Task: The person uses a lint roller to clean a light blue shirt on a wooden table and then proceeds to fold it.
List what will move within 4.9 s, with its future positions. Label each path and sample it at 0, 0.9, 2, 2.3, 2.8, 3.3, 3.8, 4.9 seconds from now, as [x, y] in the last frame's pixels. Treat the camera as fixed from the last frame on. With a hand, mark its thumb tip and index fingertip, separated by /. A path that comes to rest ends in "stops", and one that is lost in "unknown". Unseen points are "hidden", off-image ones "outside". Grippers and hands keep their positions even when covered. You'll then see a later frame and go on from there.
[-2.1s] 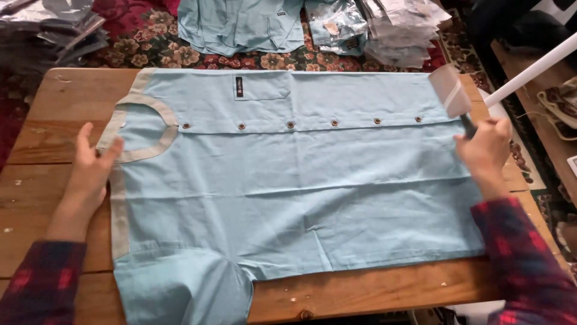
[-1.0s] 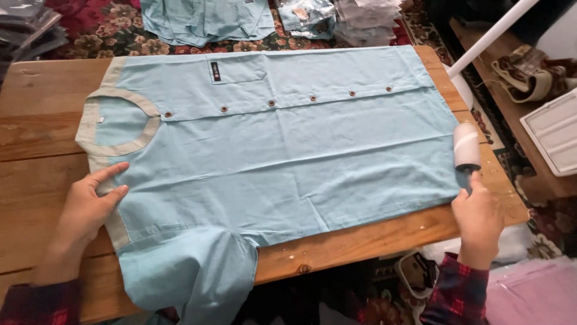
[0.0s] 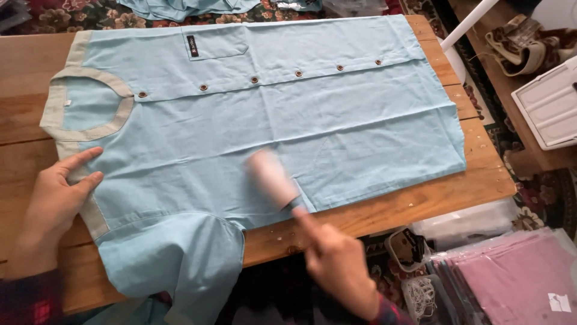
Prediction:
lint roller: [281, 190] [262, 164] [377, 141] [365, 155] [450, 159] [263, 174] [431, 97] [165, 208]
left hand: [101, 174]/[100, 150] [101, 175]/[100, 153] [80, 182]/[80, 148] [80, 181]/[78, 147] [81, 180]/[80, 146] [86, 174]/[76, 146] [89, 176]/[75, 150] [72, 176]/[59, 153]
right hand: [308, 237]/[302, 210] [307, 190]/[287, 174] [386, 187]/[389, 165] [356, 202]/[367, 175] [449, 196]/[457, 179] [307, 210]/[300, 183] [428, 127]/[439, 123] [216, 164]/[186, 171]

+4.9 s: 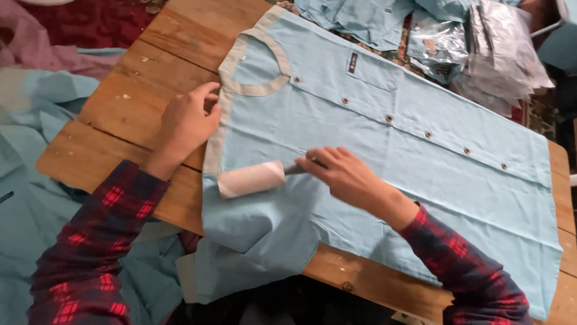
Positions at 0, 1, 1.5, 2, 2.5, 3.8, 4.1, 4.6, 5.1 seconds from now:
lint roller: [268, 175] [326, 111] [326, 111] [356, 247] [385, 139] [562, 309] [356, 184] [557, 227] [368, 188]
left hand: [216, 107]/[217, 84] [245, 125]/[236, 98] [246, 128]/[235, 97] [240, 132]/[232, 95] [238, 130]/[232, 93] [235, 127]/[225, 92] [235, 126]/[224, 91] [231, 127]/[222, 92] [229, 127]/[222, 92]
right hand: [329, 166]/[303, 157] [371, 139]/[352, 122] [373, 148]/[353, 120] [428, 241]/[383, 229] [437, 165]/[410, 147] [518, 324]/outside [356, 246]/[366, 216] [528, 253]/[541, 244] [378, 244]/[388, 215]

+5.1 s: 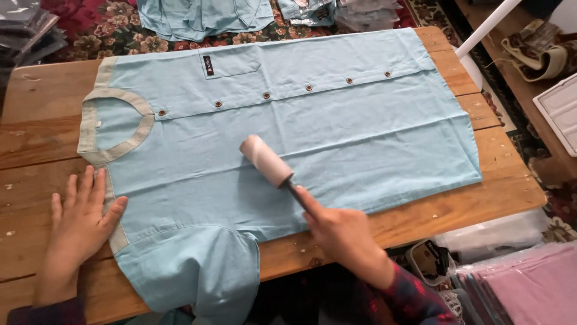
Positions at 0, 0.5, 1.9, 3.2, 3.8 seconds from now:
lint roller: [276, 172] [390, 152] [253, 153] [326, 195] [368, 186]
left hand: [123, 197]/[102, 169] [122, 197]/[98, 170] [105, 197]/[106, 180] [152, 215]/[153, 182] [110, 214]/[85, 202]
right hand: [312, 212]/[306, 183] [386, 205]/[393, 176] [262, 207]/[263, 176] [367, 234]/[362, 211] [397, 226]/[401, 213]

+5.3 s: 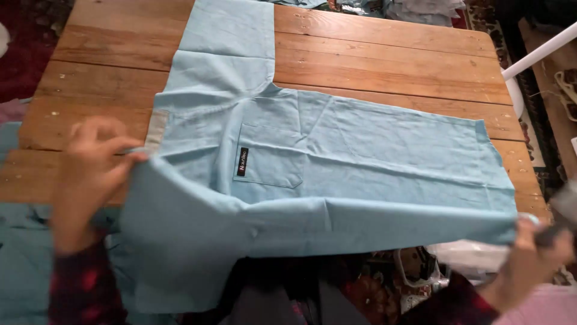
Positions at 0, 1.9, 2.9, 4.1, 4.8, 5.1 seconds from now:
light blue shirt with beige trim: [302, 172] [306, 184] [304, 168] [307, 162] [306, 148] [306, 148]
lint roller: [559, 217] hidden [461, 72] [452, 60] [284, 81] [208, 101]
left hand: [146, 156]/[141, 146] [71, 30]/[59, 28] [174, 169]/[146, 125] [181, 92]/[158, 67] [172, 92]/[161, 80] [154, 89]/[155, 78]
right hand: [516, 214]/[528, 215] [559, 115]/[552, 131] [462, 110]/[485, 77] [461, 94]/[469, 76] [315, 100]/[302, 89] [248, 99]/[231, 92]

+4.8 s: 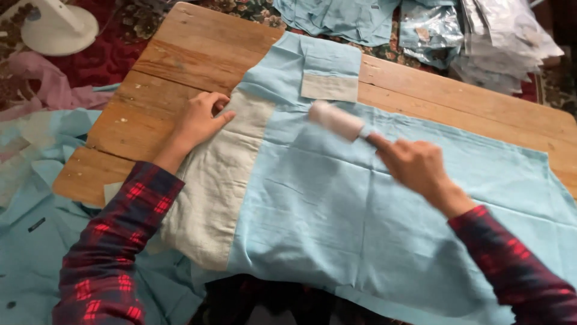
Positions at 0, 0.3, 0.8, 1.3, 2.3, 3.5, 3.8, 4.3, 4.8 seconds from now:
lint roller: [350, 127] [270, 132] [242, 169] [300, 184] [395, 192] [455, 174] [492, 271] [499, 190] [544, 193]
left hand: [234, 113]/[227, 100] [219, 108]/[223, 97] [214, 98]/[219, 92] [223, 102]/[216, 99] [231, 113]/[218, 114] [229, 114]/[216, 112] [225, 114]/[213, 111] [225, 113]/[213, 107] [222, 112]/[211, 105]
right hand: [377, 152]/[367, 140] [309, 138]/[294, 128] [289, 174]/[269, 164] [347, 195]/[327, 182] [453, 204]/[417, 189] [496, 191]/[481, 179] [536, 282]/[517, 263] [544, 215]/[526, 197] [576, 229]/[573, 214]

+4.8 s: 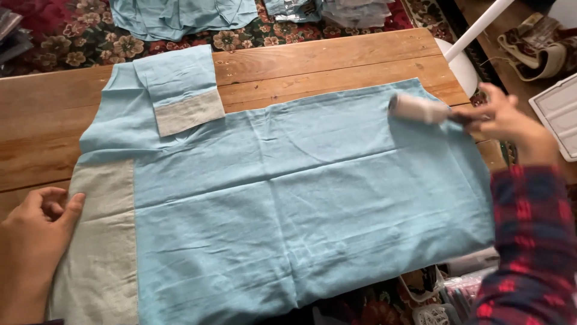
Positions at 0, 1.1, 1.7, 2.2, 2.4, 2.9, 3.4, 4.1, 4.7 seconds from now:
light blue shirt with beige trim: [269, 206] [269, 206] [269, 206] [269, 206] [267, 214] [261, 216] [264, 183] [249, 197] [249, 197]
lint roller: [433, 112] [448, 137] [418, 99] [461, 134] [454, 161] [460, 123] [410, 50] [381, 139] [275, 192]
left hand: [79, 198]/[62, 196] [79, 199]/[64, 199] [78, 197]/[66, 195] [70, 260]/[46, 250] [64, 280]/[43, 288] [45, 241]/[35, 241] [48, 139]/[37, 142] [70, 247]/[63, 221] [87, 235]/[92, 212]
right hand: [467, 134]/[460, 121] [486, 156]/[471, 138] [456, 125]/[438, 106] [478, 166]/[483, 167] [469, 191]/[481, 190] [464, 163]/[468, 159] [423, 83]/[431, 83] [404, 171]/[401, 153] [314, 227]/[304, 202]

